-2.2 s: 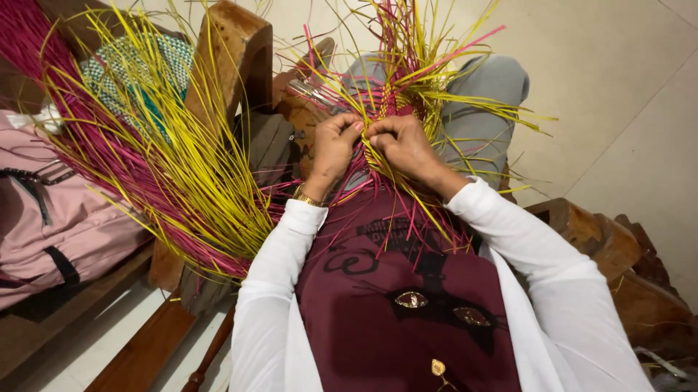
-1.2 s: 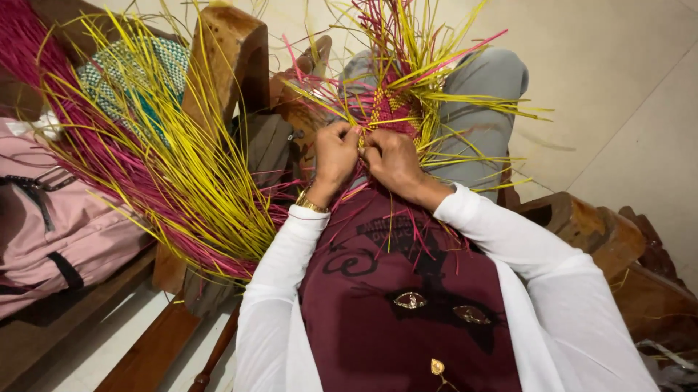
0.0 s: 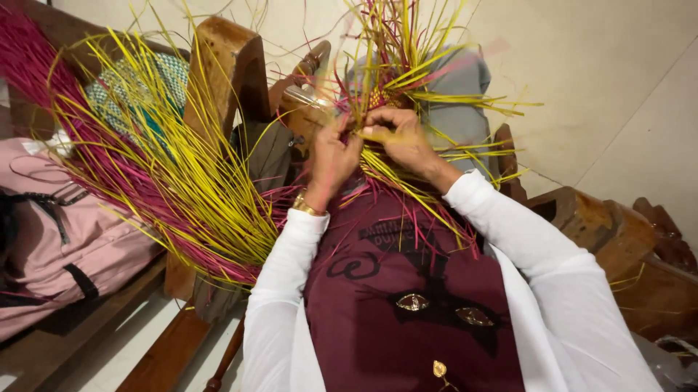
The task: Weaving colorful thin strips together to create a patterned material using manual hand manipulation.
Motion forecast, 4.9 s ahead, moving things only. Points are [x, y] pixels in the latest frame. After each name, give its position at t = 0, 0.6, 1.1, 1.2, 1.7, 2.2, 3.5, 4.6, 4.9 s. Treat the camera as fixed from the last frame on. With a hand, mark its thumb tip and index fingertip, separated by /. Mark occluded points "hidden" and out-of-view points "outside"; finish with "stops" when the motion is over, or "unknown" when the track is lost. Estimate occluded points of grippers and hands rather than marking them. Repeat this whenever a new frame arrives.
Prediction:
pink and yellow woven piece with loose strips: [380, 107] [387, 119] [381, 117] [378, 117] [383, 112] stops
left hand: [359, 136]/[362, 118] [359, 139]/[354, 121] [344, 130]/[342, 130] [345, 129]/[344, 131] [352, 134]/[352, 140] [339, 130]/[345, 135] [362, 142]/[363, 139] stops
right hand: [365, 131]/[364, 128] [322, 166]/[317, 159] [359, 177]/[358, 157] [366, 177]/[366, 162] [371, 157]/[369, 146] [353, 149]/[347, 145] [381, 153]/[381, 154] [380, 146]/[374, 149] [376, 150]/[372, 149]

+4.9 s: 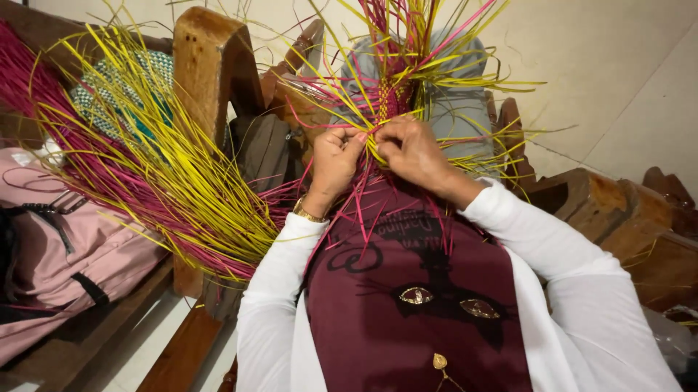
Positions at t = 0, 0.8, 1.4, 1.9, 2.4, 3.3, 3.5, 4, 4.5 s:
right hand: [382, 146]/[378, 145] [371, 146]/[374, 149] [379, 152]/[377, 158] [376, 141]/[374, 149] [364, 139]/[360, 121] [371, 145]/[373, 149] [371, 149]/[373, 149] [364, 119]/[357, 117] [377, 164]/[372, 171]

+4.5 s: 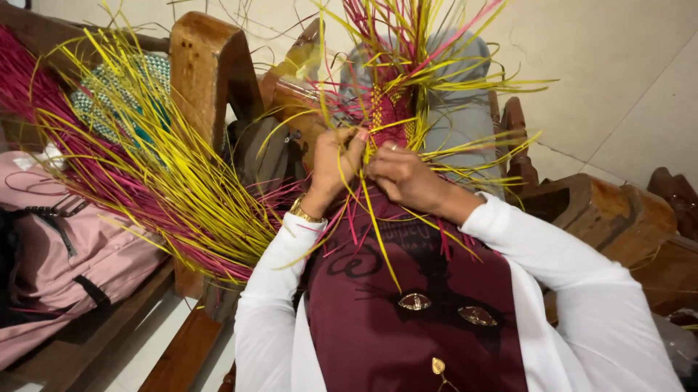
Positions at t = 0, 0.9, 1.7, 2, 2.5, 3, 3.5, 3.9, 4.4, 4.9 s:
pink and yellow woven piece with loose strips: [387, 113] [388, 106] [388, 113] [384, 104] [386, 102] [395, 113] [391, 99] [389, 98] [387, 104] [389, 98]
left hand: [361, 134]/[365, 141] [366, 140]/[367, 139] [373, 134]/[365, 126] [373, 132]/[364, 125] [368, 133]/[368, 124] [369, 133]/[359, 136] [351, 135]/[358, 134] [352, 137]/[357, 135] [355, 135]/[361, 134] [360, 134]/[364, 129]
right hand: [374, 165]/[369, 173] [377, 133]/[380, 125] [409, 185]/[393, 196] [366, 139]/[366, 129] [373, 131]/[370, 125] [310, 216]/[303, 215] [365, 134]/[355, 127] [357, 130]/[356, 125] [369, 142]/[365, 145] [365, 129]/[368, 120]

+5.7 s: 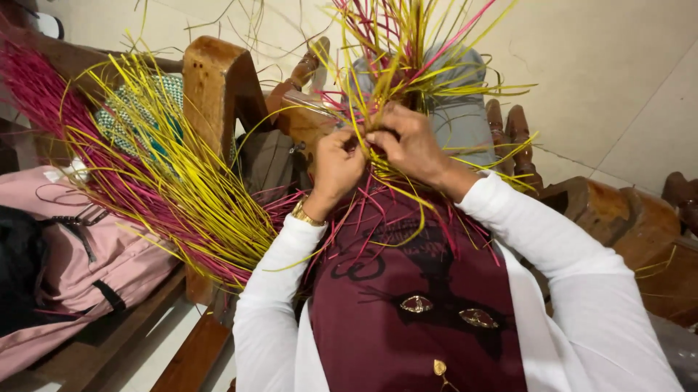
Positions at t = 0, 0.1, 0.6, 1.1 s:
right hand: [369, 137]/[367, 132] [368, 148]/[366, 145] [368, 133]/[369, 128] [385, 149]/[393, 142]

